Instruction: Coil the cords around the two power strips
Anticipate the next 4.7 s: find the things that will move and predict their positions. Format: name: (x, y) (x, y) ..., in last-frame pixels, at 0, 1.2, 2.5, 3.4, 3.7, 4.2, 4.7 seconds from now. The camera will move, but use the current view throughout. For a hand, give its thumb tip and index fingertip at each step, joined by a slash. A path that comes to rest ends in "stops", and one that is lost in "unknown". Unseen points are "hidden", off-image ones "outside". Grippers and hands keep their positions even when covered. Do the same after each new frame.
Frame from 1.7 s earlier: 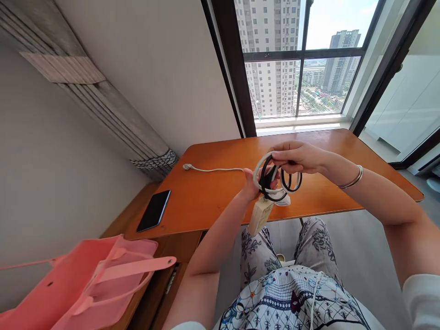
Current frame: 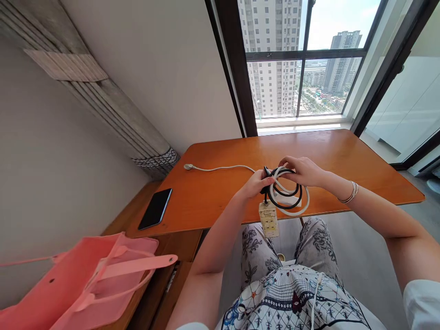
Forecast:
cream-yellow power strip with black cord: (269, 220) (273, 223) (277, 226) (278, 226) (278, 225) (279, 224) (290, 221)
white power strip with blue sockets and white cord: (287, 199) (290, 197) (296, 218) (295, 215) (297, 216) (298, 213) (307, 208)
left hand: (278, 181)/(274, 183) (287, 186)/(281, 178) (282, 184)/(284, 175) (282, 185)/(282, 178) (289, 183)/(286, 181) (290, 177)/(285, 172) (292, 180)/(288, 151)
right hand: (282, 174)/(279, 168) (291, 180)/(287, 167) (292, 184)/(289, 171) (291, 182)/(289, 173) (295, 177)/(295, 174) (288, 177)/(287, 179) (290, 175)/(288, 179)

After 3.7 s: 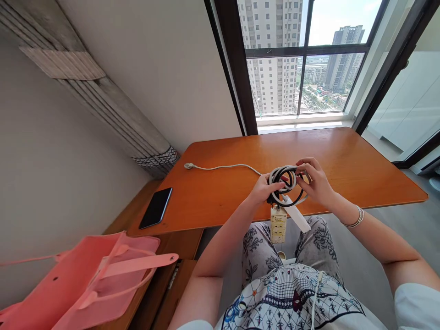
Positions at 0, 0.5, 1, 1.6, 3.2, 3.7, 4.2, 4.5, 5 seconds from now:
cream-yellow power strip with black cord: (278, 225) (280, 224) (290, 221) (298, 216) (287, 203) (258, 184) (229, 181) (224, 181) (206, 189)
white power strip with blue sockets and white cord: (297, 215) (299, 213) (308, 208) (311, 198) (299, 185) (260, 170) (220, 184) (212, 184) (203, 185)
left hand: (289, 182)/(286, 180) (290, 176)/(285, 171) (292, 179)/(288, 150) (288, 153)/(297, 153) unknown
right hand: (295, 176)/(296, 172) (289, 176)/(287, 178) (290, 174)/(288, 178) (296, 162)/(291, 161) (307, 120)/(297, 117) (284, 131)/(279, 130) (259, 175)/(259, 159) (265, 184)/(262, 175) (268, 182)/(264, 179)

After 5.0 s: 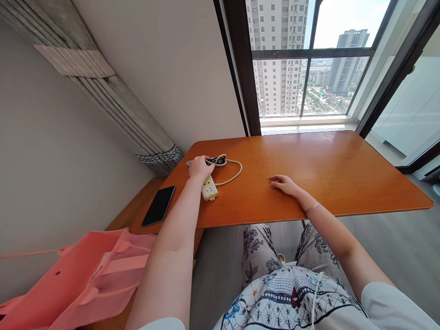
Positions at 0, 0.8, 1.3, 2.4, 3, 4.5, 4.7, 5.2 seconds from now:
white power strip with blue sockets and white cord: (207, 184) (191, 184) stops
left hand: (215, 164)/(211, 160) (238, 173)/(241, 171) (261, 175)/(263, 172) (258, 174)/(260, 172) (258, 174)/(260, 172) (259, 175)/(262, 174) stops
right hand: (271, 183)/(267, 180) (270, 185)/(267, 182) (276, 176)/(273, 175) (274, 184)/(272, 183) stops

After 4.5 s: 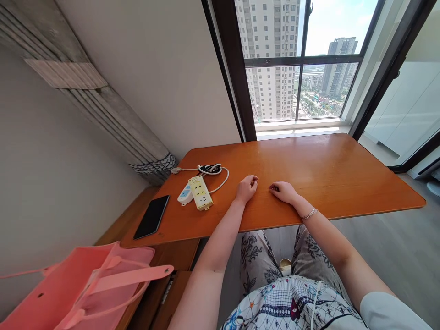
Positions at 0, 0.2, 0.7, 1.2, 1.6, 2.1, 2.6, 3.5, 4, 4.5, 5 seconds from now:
cream-yellow power strip with black cord: (200, 192) (200, 192) (200, 192) (200, 192) (200, 192) (200, 192) (200, 192) (202, 192) (199, 193) (219, 193) (243, 193)
white power strip with blue sockets and white cord: (186, 193) (186, 193) (186, 193) (186, 193) (186, 193) (186, 193) (186, 193) (186, 193) (179, 196) (211, 190) (253, 183)
left hand: (256, 181)/(258, 180) (256, 181)/(258, 180) (256, 181)/(259, 181) (256, 181)/(258, 181) (255, 181)/(258, 181) (255, 181)/(258, 181) (250, 178)/(250, 173) (210, 187)/(189, 177) (210, 184)/(190, 178) unknown
right hand: (270, 191)/(269, 190) (270, 191)/(269, 190) (270, 191)/(269, 190) (270, 192)/(269, 191) (270, 192)/(269, 191) (271, 192)/(269, 192) (270, 192)/(269, 191) (270, 192)/(268, 192) (270, 192)/(268, 192) (271, 190)/(268, 190) (282, 171)/(280, 170)

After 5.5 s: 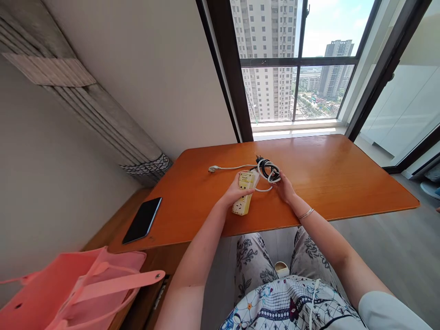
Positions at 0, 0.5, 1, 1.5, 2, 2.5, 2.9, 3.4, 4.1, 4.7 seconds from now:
cream-yellow power strip with black cord: (244, 193) (244, 194) (236, 190) (240, 191) (240, 191) (240, 190) (239, 186) (234, 186) stops
white power strip with blue sockets and white cord: (255, 181) (258, 181) hidden hidden hidden (246, 194) (246, 191) (241, 189) stops
left hand: (255, 189)/(248, 172) (257, 191)/(252, 174) (268, 187)/(269, 173) (272, 180)/(274, 174) (275, 177)/(276, 173) (279, 175)/(266, 162) (279, 178)/(261, 162) (274, 180)/(262, 163) (269, 175)/(262, 170) (270, 177)/(269, 172)

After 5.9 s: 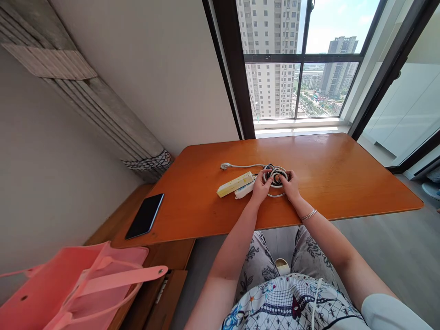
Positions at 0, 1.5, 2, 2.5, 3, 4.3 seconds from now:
white power strip with blue sockets and white cord: (244, 190) (248, 189) (254, 189) (252, 195) (263, 187) (265, 203)
left hand: (275, 176)/(272, 171) (287, 197)/(290, 184) (284, 197)/(282, 202) (274, 187)/(274, 178) (267, 190)/(269, 180) (255, 176)/(256, 182)
right hand: (278, 174)/(283, 175) (279, 176)/(283, 167) (298, 174)/(297, 175) (313, 174)/(304, 166) (312, 174)/(309, 177) (303, 170)/(298, 165)

